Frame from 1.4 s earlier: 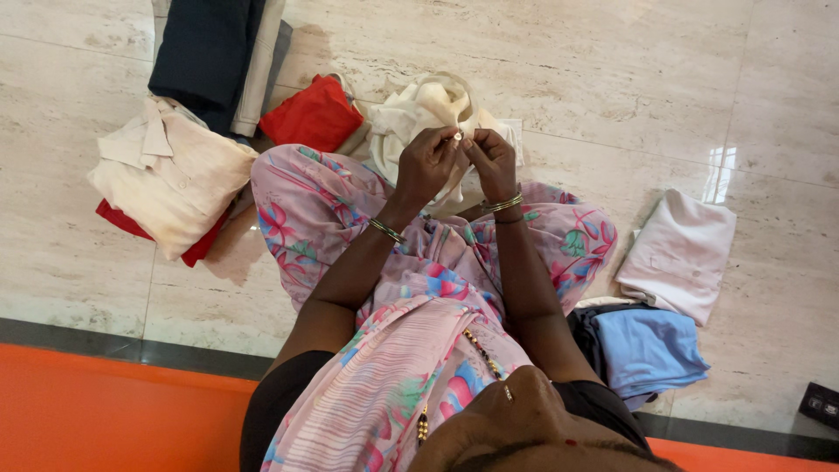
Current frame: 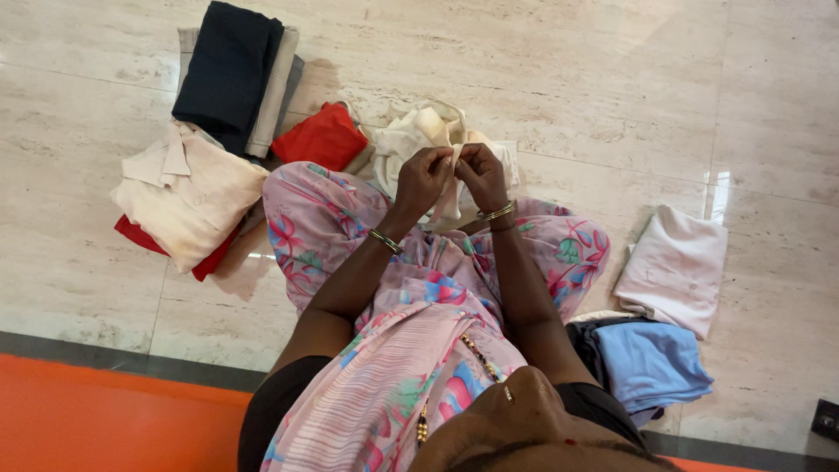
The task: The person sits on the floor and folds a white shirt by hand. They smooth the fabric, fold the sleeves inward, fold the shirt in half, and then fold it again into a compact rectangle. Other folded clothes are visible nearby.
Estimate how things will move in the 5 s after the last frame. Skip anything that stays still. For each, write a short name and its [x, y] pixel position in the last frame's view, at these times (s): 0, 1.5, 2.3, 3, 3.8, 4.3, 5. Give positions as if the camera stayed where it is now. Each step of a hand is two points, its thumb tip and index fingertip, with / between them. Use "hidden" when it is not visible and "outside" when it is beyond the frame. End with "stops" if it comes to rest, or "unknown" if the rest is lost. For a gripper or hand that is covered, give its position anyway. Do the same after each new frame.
white stained button-up shirt: [433, 142] [448, 140] [451, 140] [448, 137] [449, 141] [443, 138] [460, 154]
left hand: [450, 160]/[449, 151] [452, 158]/[448, 150] [443, 161]/[441, 142] [444, 164]/[444, 147] [450, 152]/[447, 139] [452, 158]/[451, 155] [465, 101]/[465, 95]
right hand: [458, 161]/[459, 152] [454, 162]/[458, 153] [447, 170]/[450, 161] [450, 167]/[455, 162] [453, 166]/[455, 156] [444, 173]/[453, 164] [487, 149]/[489, 144]

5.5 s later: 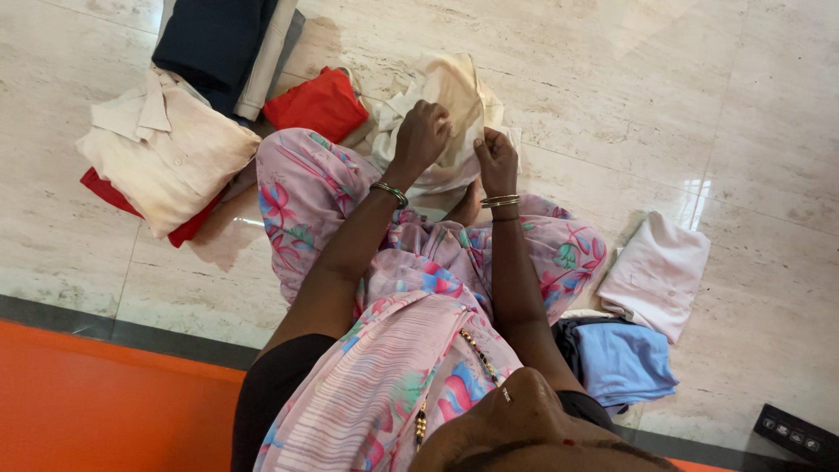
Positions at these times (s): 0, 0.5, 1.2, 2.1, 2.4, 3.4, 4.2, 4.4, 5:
left hand: [451, 124]/[447, 112] [443, 130]/[437, 129] [456, 145]/[448, 132] [457, 146]/[460, 130] [456, 144]/[456, 136] [453, 142]/[450, 137] [454, 140]/[449, 125] [453, 133]/[456, 126] [449, 119]/[455, 112]
right hand: [479, 140]/[481, 131] [475, 146]/[473, 143] [470, 147]/[469, 146] [463, 146]/[467, 146] [468, 144]/[479, 152] [470, 151]/[465, 142] [460, 148]/[462, 132] [463, 147]/[466, 133] [458, 150]/[472, 132]

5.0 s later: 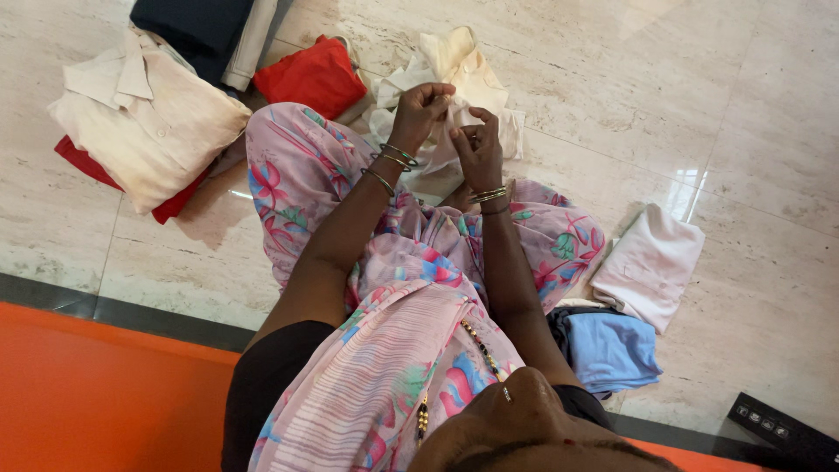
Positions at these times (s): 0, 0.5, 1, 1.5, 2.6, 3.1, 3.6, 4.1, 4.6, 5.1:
left hand: [447, 98]/[453, 91] [427, 100]/[426, 92] [429, 132]/[423, 128] [429, 129]/[427, 124] [454, 133]/[451, 127] [454, 131]/[448, 131] [453, 127]/[448, 130] [452, 124]/[443, 128] [450, 131]/[448, 134] [455, 133]/[450, 139]
right hand: [455, 132]/[470, 113] [455, 136]/[466, 142] [453, 137]/[464, 143] [452, 137]/[463, 142] [463, 132]/[468, 137] [462, 132]/[463, 136] [461, 132]/[463, 135] [467, 134]/[461, 129] stops

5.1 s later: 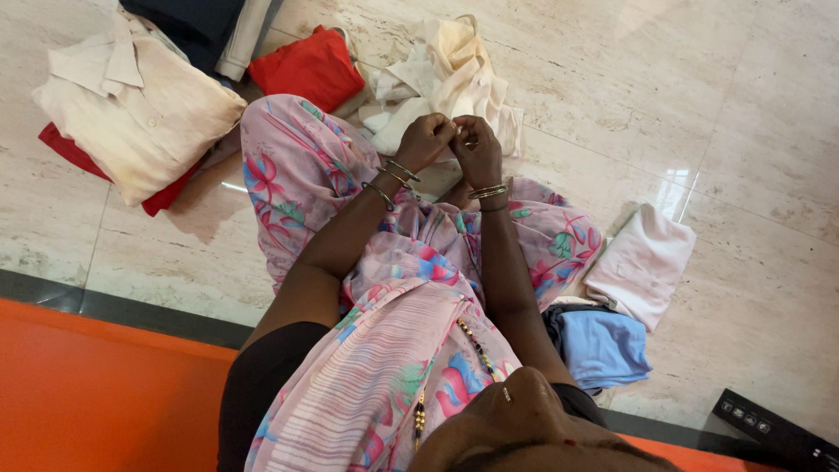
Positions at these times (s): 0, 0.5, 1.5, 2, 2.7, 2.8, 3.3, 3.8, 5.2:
white stained button-up shirt: [448, 93] [450, 92] [423, 93] [421, 83] [391, 66] [396, 66] [420, 70] [416, 67] [598, 40]
left hand: [456, 128]/[450, 133] [450, 122]/[448, 129] [311, 59]/[304, 56] [435, 141]/[457, 125] [297, 4]/[310, 10] [308, 8]/[319, 31] [334, 23]/[340, 38] [355, 38]/[357, 41] outside
right hand: [453, 136]/[457, 122] [452, 131]/[458, 123] [478, 131]/[506, 119] [475, 147]/[500, 122] [461, 154]/[480, 129] [460, 155]/[476, 132] [552, 123]/[589, 132] [465, 126]/[493, 104] [651, 181]/[678, 186]

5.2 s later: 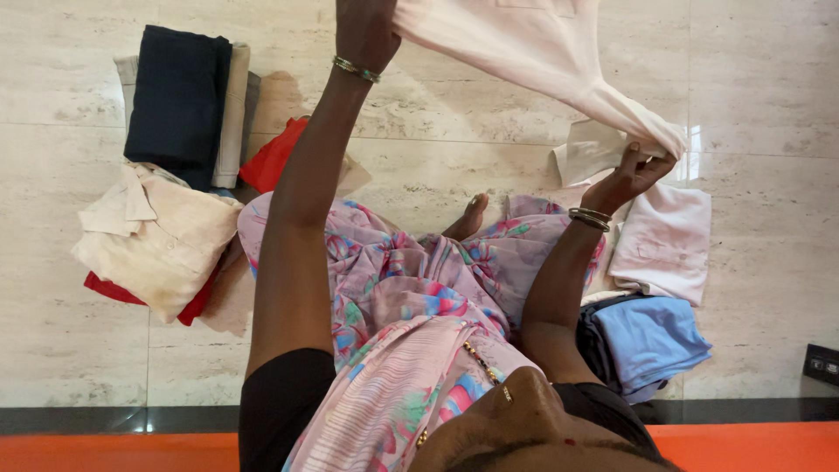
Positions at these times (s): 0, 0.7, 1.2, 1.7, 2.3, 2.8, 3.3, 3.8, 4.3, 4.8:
white stained button-up shirt: [524, 39] [441, 90] [442, 94] [440, 91] [438, 90] [441, 98] [464, 124] [481, 133] [523, 51] [445, 119]
left hand: [381, 26]/[388, 8] [287, 121]/[287, 119] [283, 141]/[312, 133] [378, 142]/[378, 141] [372, 132]/[367, 128] [371, 154]/[370, 146] [445, 190]/[443, 189] [430, 88]/[424, 94] [365, 37]/[356, 46] [367, 202]/[356, 193]
right hand: [633, 144]/[665, 139] [625, 146]/[658, 150] [623, 144]/[656, 155] [611, 143]/[652, 160] [616, 144]/[651, 157] [597, 143]/[625, 138] [597, 139]/[625, 135] [613, 108]/[640, 99] [742, 87]/[772, 81] [678, 177]/[677, 163]

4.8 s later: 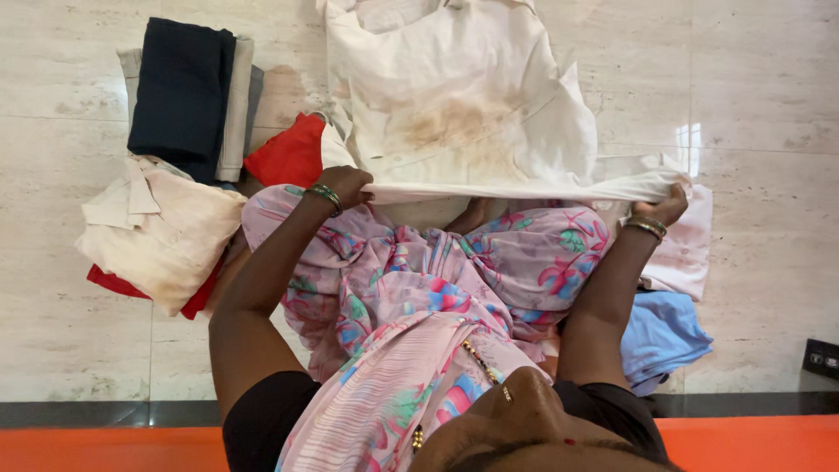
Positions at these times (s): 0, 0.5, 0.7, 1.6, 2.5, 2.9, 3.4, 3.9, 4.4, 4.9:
white stained button-up shirt: [452, 115] [454, 99] [446, 105] [434, 134] [431, 126] [421, 128] [410, 133] [408, 134] [413, 139] [416, 144]
left hand: [373, 198]/[362, 188] [309, 119]/[313, 97] [257, 143]/[257, 125] [312, 140]/[275, 142] [283, 118]/[278, 131] [258, 115]/[259, 115] [254, 122]/[255, 126] [268, 114]/[270, 108] [287, 141]/[279, 140] [297, 136]/[292, 137]
right hand: [685, 177]/[686, 162] [723, 168]/[703, 155] [772, 209]/[757, 196] [584, 112]/[596, 107] [579, 106]/[593, 100] [562, 141]/[576, 137] [543, 148]/[557, 149] [541, 114]/[538, 110] [554, 117]/[558, 113] [565, 94]/[575, 89]

